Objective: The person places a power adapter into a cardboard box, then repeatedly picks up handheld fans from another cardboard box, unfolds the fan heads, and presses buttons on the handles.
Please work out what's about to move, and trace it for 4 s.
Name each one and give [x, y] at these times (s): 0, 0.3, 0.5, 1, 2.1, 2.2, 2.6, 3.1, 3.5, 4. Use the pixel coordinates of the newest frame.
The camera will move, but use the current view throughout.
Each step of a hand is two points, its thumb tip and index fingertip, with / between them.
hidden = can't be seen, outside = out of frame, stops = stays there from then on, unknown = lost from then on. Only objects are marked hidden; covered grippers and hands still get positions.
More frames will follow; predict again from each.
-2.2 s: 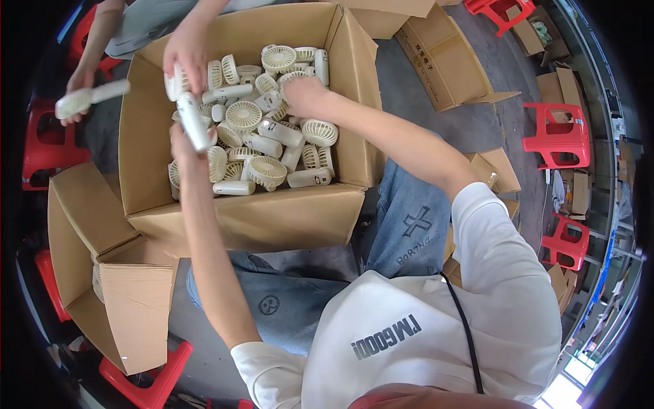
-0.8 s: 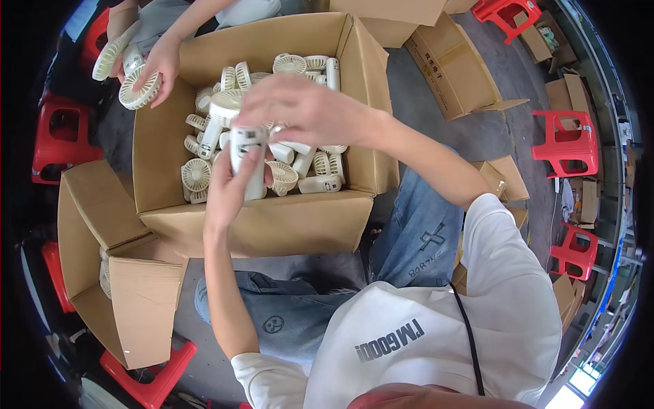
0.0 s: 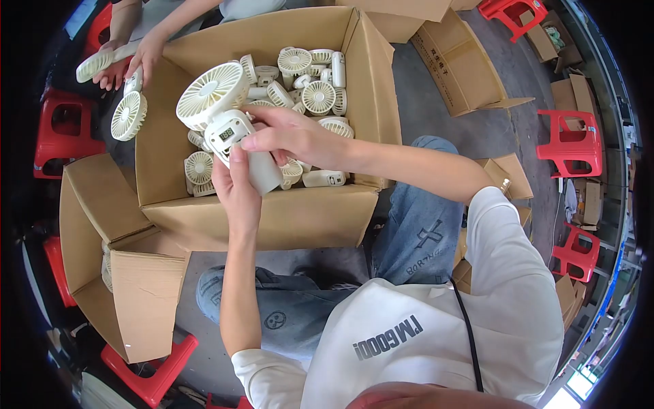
white handheld fan: [229, 127] [227, 125] [226, 124] [228, 120] [212, 110] [215, 116] [223, 108] [253, 104] stops
left hand: [230, 149]/[239, 134] [228, 147]/[240, 132] [227, 146]/[237, 131] [230, 141]/[239, 127] [223, 116]/[226, 109] [222, 112]/[224, 109] [237, 102]/[237, 105] [260, 101]/[255, 101] [261, 110]/[250, 106] [301, 123]/[282, 92]
right hand: [244, 142]/[222, 127] [234, 153]/[214, 121] [235, 156]/[215, 121] [238, 154]/[220, 117] [334, 146]/[327, 127] [333, 144]/[327, 128] [331, 134]/[324, 124] [329, 129]/[325, 116] [331, 127]/[324, 111] [332, 127]/[328, 110]

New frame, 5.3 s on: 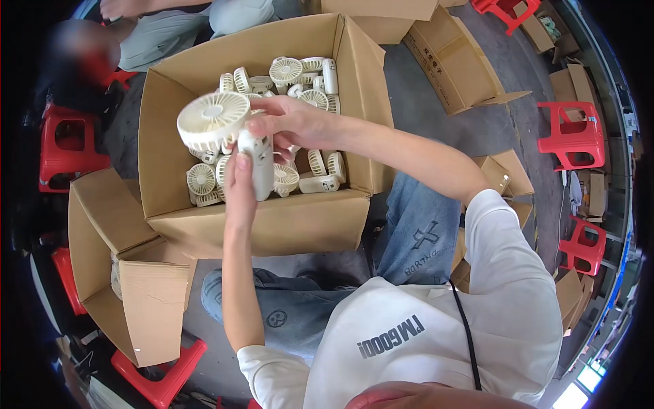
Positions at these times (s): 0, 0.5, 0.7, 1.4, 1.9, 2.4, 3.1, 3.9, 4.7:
white handheld fan: [237, 140] [233, 140] [237, 137] [223, 143] [227, 146] [221, 150] [216, 146] [218, 131] [271, 136]
left hand: [247, 155]/[267, 136] [256, 160]/[261, 145] [255, 162]/[262, 142] [234, 163]/[244, 139] [232, 159]/[240, 141] [227, 167]/[235, 143] [221, 162]/[231, 141] [224, 145]/[231, 128] [286, 165]/[273, 140]
right hand: [248, 128]/[235, 135] [238, 139]/[231, 114] [237, 139]/[236, 99] [254, 115]/[245, 127] [357, 353]/[367, 372] [428, 318]/[440, 335] [364, 247]/[367, 257] [288, 120]/[286, 120] [286, 104]/[261, 67]

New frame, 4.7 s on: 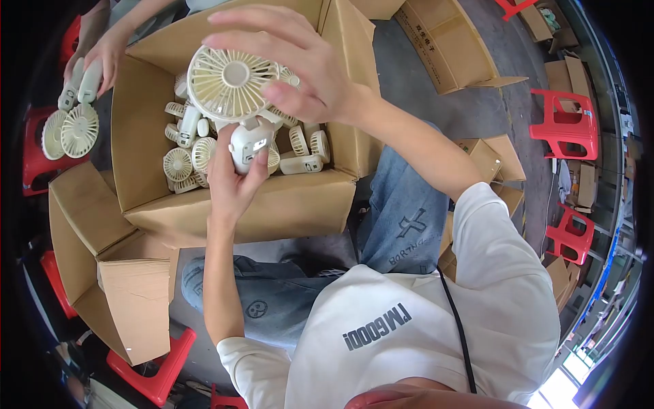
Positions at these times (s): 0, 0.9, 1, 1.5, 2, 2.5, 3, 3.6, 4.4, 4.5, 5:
white handheld fan: [243, 118] [249, 113] [251, 113] [254, 110] [255, 113] [258, 114] [269, 116] [271, 108] [263, 104] [263, 105] [201, 99]
left hand: [261, 149]/[246, 122] [268, 150]/[253, 124] [269, 150]/[254, 123] [270, 147]/[257, 121] [270, 149]/[258, 124] [271, 150]/[259, 123] [278, 152]/[265, 123] [280, 147]/[266, 119] [275, 143]/[260, 114] [275, 143]/[259, 114] [219, 128]/[209, 110]
right hand: [254, 81]/[222, 38] [261, 98]/[213, 62] [262, 97]/[214, 61] [259, 87]/[216, 54] [255, 86]/[214, 57] [252, 86]/[214, 58] [256, 80]/[223, 57] [259, 41]/[231, 21] [256, 41]/[226, 26] [257, 40]/[227, 25] [266, 78]/[271, 76]

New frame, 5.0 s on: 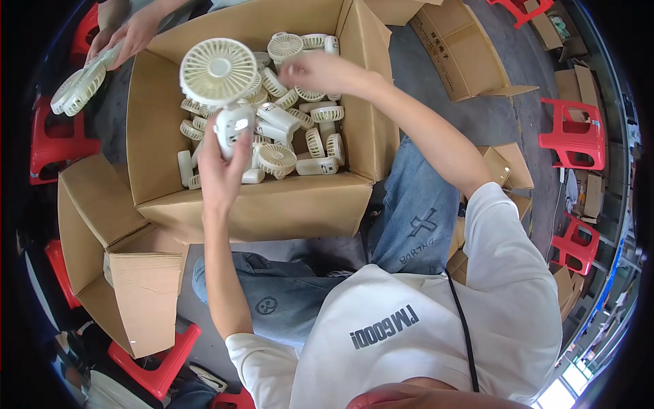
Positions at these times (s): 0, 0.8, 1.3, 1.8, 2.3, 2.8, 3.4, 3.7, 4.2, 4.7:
white handheld fan: [227, 102] [198, 117] [205, 116] [215, 125] [215, 123] [218, 125] hidden hidden hidden [217, 132]
white handheld fan: [327, 120] [327, 120] [326, 120] [324, 120] [323, 120] [327, 111] [267, 128] [234, 122] [228, 135] [233, 135]
left hand: [246, 133]/[235, 113] [208, 123]/[211, 115] [208, 113]/[206, 112] [223, 120]/[219, 119] [224, 128]/[205, 126] [225, 126]/[210, 127] [208, 126]/[233, 108] [228, 158]/[253, 127] [228, 151]/[233, 133] [241, 152]/[240, 134]
right hand: [289, 82]/[294, 79] [323, 117]/[321, 111] [325, 119]/[321, 113] [329, 124]/[325, 116] [332, 118]/[328, 108] [339, 97]/[332, 85] [304, 92]/[272, 82] [275, 66]/[252, 53] [239, 156]/[222, 138] [241, 168]/[229, 149]

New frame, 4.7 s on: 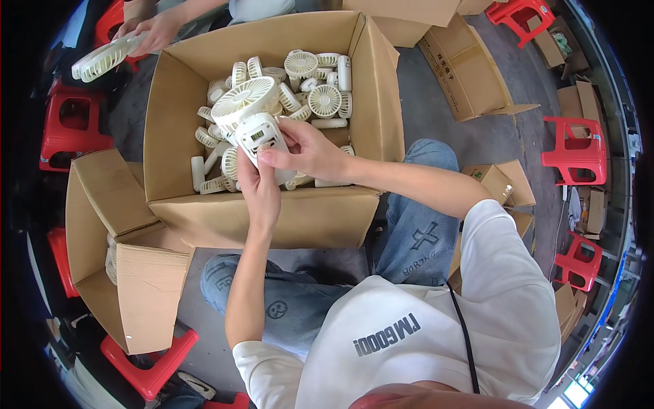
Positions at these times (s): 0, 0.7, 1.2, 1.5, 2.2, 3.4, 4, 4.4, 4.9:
white handheld fan: [255, 131] [273, 121] [275, 116] [284, 119] [293, 121] [284, 122] [283, 121] [275, 117] [278, 119]
left hand: [261, 147]/[261, 132] [276, 142]/[281, 130] [282, 140]/[295, 137] [288, 142]/[294, 135] [299, 142]/[299, 140] [287, 149]/[276, 141] [284, 144]/[277, 140] [279, 139]/[284, 142] [283, 143]/[283, 145]
right hand: [262, 156]/[251, 143] [277, 100]/[253, 126] [277, 110]/[262, 80] [297, 70]/[284, 37] [311, 65]/[286, 47] [297, 106]/[280, 69] [298, 102]/[282, 67] [307, 100]/[285, 55] [299, 95]/[281, 54]

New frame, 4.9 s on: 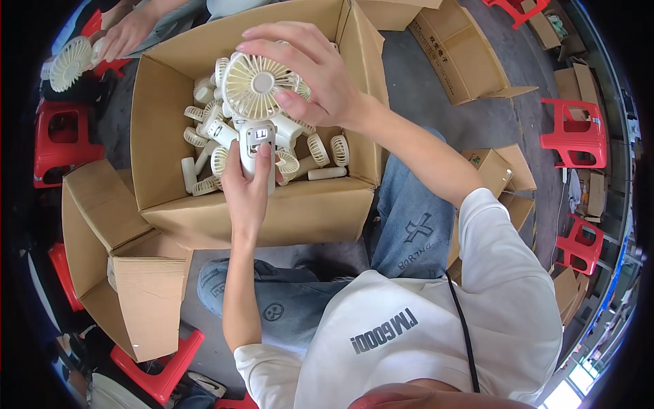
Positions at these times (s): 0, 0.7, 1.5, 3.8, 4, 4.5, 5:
white handheld fan: [259, 119] [261, 129] [262, 129] [270, 130] [268, 130] [197, 118] [170, 117]
left hand: [266, 144]/[266, 145] [274, 153]/[278, 143] [265, 155]/[283, 144] [282, 155]/[281, 142] [278, 155]/[278, 140] [210, 134]/[211, 127] [180, 131]/[185, 121]
right hand: [274, 94]/[250, 51] [277, 83]/[248, 46] [280, 66]/[253, 39] unknown

